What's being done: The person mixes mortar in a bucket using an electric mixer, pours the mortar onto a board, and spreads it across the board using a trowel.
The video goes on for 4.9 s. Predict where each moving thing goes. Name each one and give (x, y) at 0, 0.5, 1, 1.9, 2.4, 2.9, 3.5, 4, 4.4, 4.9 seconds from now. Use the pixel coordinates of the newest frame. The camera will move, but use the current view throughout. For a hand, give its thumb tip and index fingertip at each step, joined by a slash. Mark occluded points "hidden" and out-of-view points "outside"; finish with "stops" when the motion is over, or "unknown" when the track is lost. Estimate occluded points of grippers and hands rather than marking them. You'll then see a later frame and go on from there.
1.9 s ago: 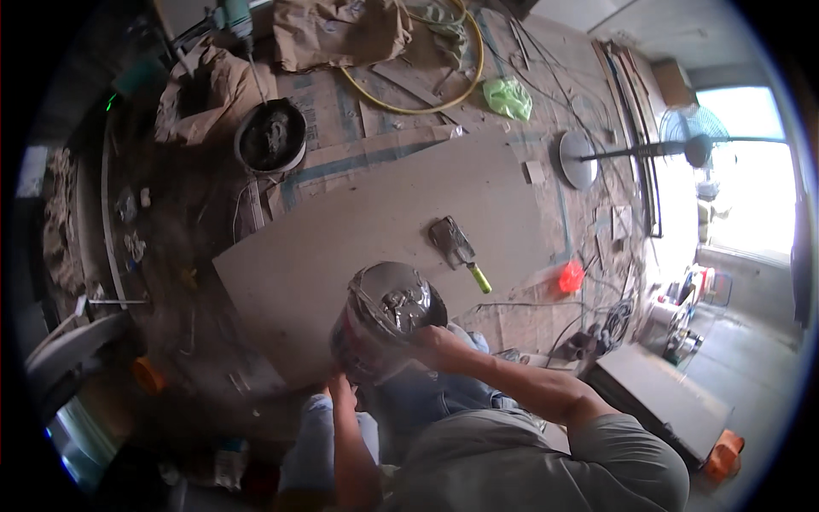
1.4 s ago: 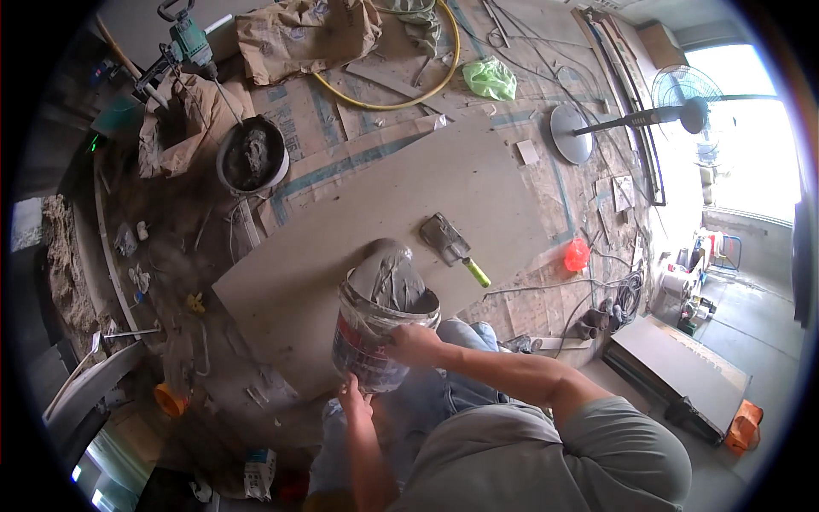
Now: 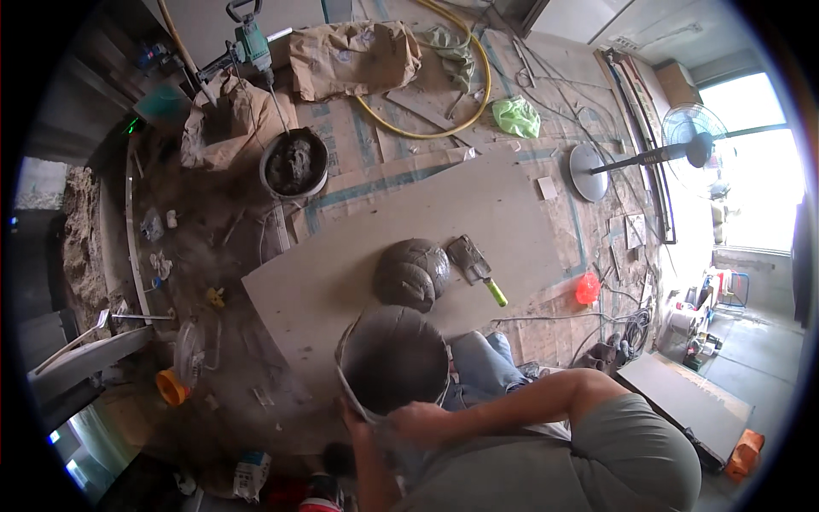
white printed mortar bucket with handle: (393, 365) (380, 378) (413, 347) (483, 371) (570, 350) (557, 314) (540, 314) stops
trowel with green handle: (476, 268) (476, 268) (476, 268) (476, 268) (476, 268) (476, 268) (460, 266) (493, 298) (411, 316) (436, 287)
left hand: (344, 398)/(355, 390) (341, 409)/(351, 407) (346, 447)/(350, 447) (333, 432)/(338, 437) (388, 433)/(387, 427) (431, 408)/(414, 412) (426, 420)/(402, 424) (430, 407)/(415, 414) (417, 407)/(400, 413) (413, 408)/(395, 412)
right hand: (394, 429)/(399, 425) (399, 435)/(398, 428) (415, 395)/(413, 388) (483, 404)/(478, 401) (571, 364)/(570, 368) (569, 332)/(569, 330) (480, 290)/(484, 279) (511, 314)/(511, 318) (420, 327)/(428, 326) (448, 304)/(443, 319)

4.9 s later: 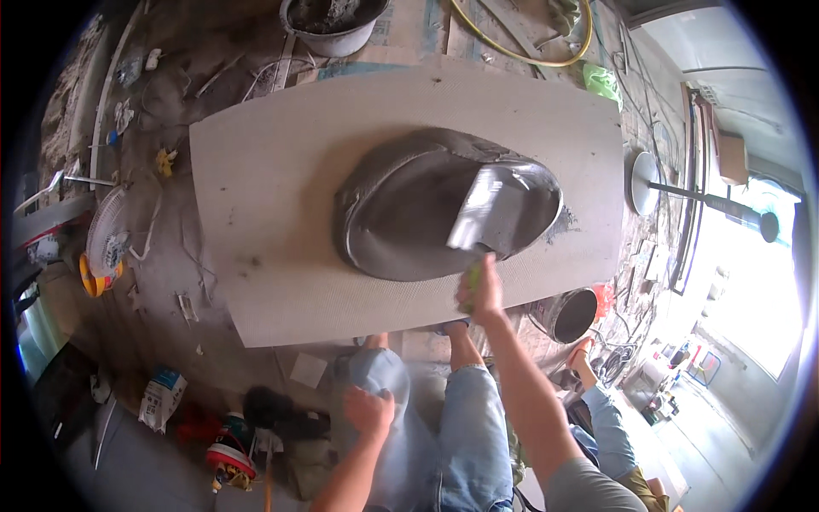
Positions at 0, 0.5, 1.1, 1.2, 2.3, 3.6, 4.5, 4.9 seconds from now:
trowel with green handle: (473, 228) (509, 212) (477, 208) (504, 197) (475, 198) (509, 246) (539, 247) (325, 272)
left hand: (382, 393)/(353, 392) (381, 394)/(350, 392) (389, 392)/(358, 389) (392, 392)/(361, 387) (382, 393)/(353, 388) (400, 388)/(369, 391) (389, 397)/(361, 401) (403, 396)/(381, 404)
right hand: (485, 258)/(467, 278) (512, 236)/(504, 249) (475, 234)/(492, 227) (501, 223)/(516, 217) (478, 228)/(488, 230) (516, 281)/(511, 287) (544, 265)/(532, 278) (344, 304)/(362, 307)

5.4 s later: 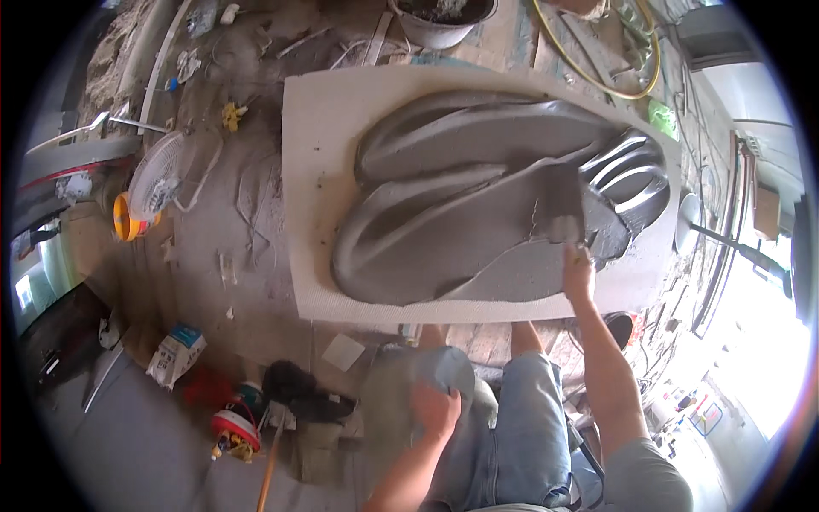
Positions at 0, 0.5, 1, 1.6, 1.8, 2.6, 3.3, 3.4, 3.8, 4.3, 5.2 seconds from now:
trowel with green handle: (563, 218) (359, 253) (432, 141) (379, 156) (389, 167) (627, 176) (673, 182) (673, 178) (685, 188) (686, 192) (633, 128)
left hand: (453, 391)/(428, 386) (446, 388)/(418, 387) (443, 385)/(417, 384) (436, 383)/(417, 380) (423, 380)/(408, 382) (471, 368)/(449, 356) (467, 374)/(431, 369) (477, 371)/(440, 367) (485, 354)/(452, 349) (488, 351)/(458, 348) (485, 361)/(457, 366)
right hand: (566, 247)/(571, 252) (378, 291)/(385, 281) (443, 177)/(464, 174) (382, 200)/(381, 191) (405, 215)/(403, 205) (619, 205)/(622, 193) (678, 196)/(673, 206) (677, 196)/(670, 212) (682, 205)/(680, 214) (687, 203)/(684, 211) (638, 153)/(634, 150)

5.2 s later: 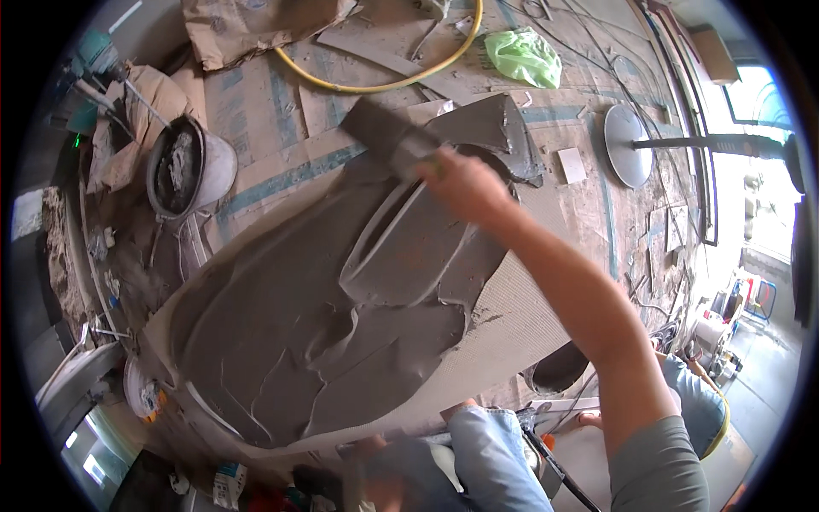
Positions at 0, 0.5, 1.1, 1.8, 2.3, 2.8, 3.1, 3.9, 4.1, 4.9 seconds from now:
trowel with green handle: (402, 146) (358, 223) (336, 208) (200, 340) (232, 405) (234, 343) (214, 388) (357, 133) (329, 201) (389, 199)
left hand: (392, 456)/(372, 463) (401, 467)/(384, 475) (410, 474)/(386, 476) (412, 469)/(394, 474) (373, 477)/(360, 480) (374, 477)/(365, 478) (372, 473)/(358, 476) (393, 470)/(366, 476) stops
right hand: (425, 181)/(429, 171) (396, 250)/(405, 231) (380, 216)/(398, 216) (214, 351)/(231, 340) (248, 421)/(254, 405) (246, 369)/(269, 357) (232, 409)/(247, 402) (370, 168)/(392, 151) (357, 233)/(378, 216) (421, 220)/(436, 237)

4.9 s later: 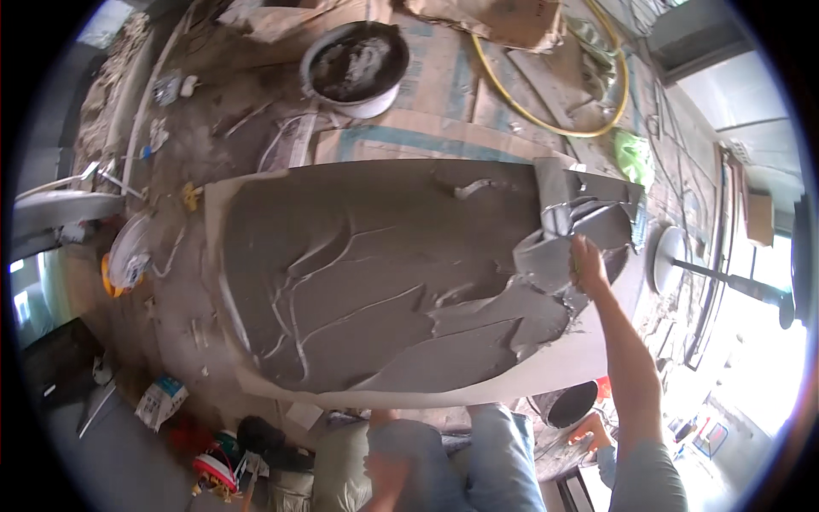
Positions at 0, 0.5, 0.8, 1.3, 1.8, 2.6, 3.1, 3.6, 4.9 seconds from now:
trowel with green handle: (555, 210) (286, 221) (275, 319) (255, 254) (257, 193) (242, 183) (262, 259) (260, 251) (240, 370)
left hand: (405, 455)/(373, 456) (396, 457)/(370, 457) (395, 456)/(372, 457) (382, 459)/(365, 461) (376, 458)/(358, 458) (374, 455)/(356, 456) (383, 457)/(361, 458) stops
right hand: (577, 235)/(572, 253) (304, 242)/(325, 251) (294, 335)/(311, 327) (279, 278)/(292, 261) (263, 215)/(284, 196) (253, 197)/(272, 176) (281, 268)/(296, 252) (274, 271)/(288, 249) (255, 392)/(266, 377)

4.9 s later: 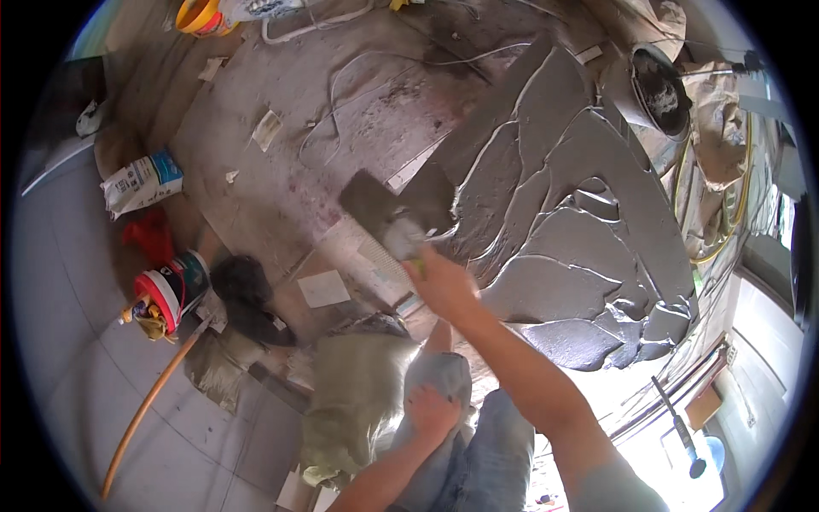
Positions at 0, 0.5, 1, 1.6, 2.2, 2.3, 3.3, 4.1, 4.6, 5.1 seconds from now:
trowel with green handle: (392, 225) (437, 285) (585, 377) (623, 330) (596, 371) (595, 381) (605, 403) (629, 387) (635, 364) (651, 321)
left hand: (456, 395)/(429, 388) (408, 384)/(392, 379) (426, 404)/(414, 391) (426, 396)/(407, 380) (435, 391)/(423, 374) (439, 395)/(428, 377) (448, 394)/(440, 375) (444, 397)/(434, 382) (448, 399)/(435, 380) (455, 404)/(439, 384)
right hand: (407, 268)/(421, 256) (415, 337)/(433, 333) (555, 396)/(561, 390) (606, 342)/(600, 349) (582, 388)/(573, 389) (581, 394)/(573, 396) (593, 418)/(586, 416) (621, 398)/(611, 396) (624, 380)/(614, 374) (635, 336)/(632, 339)

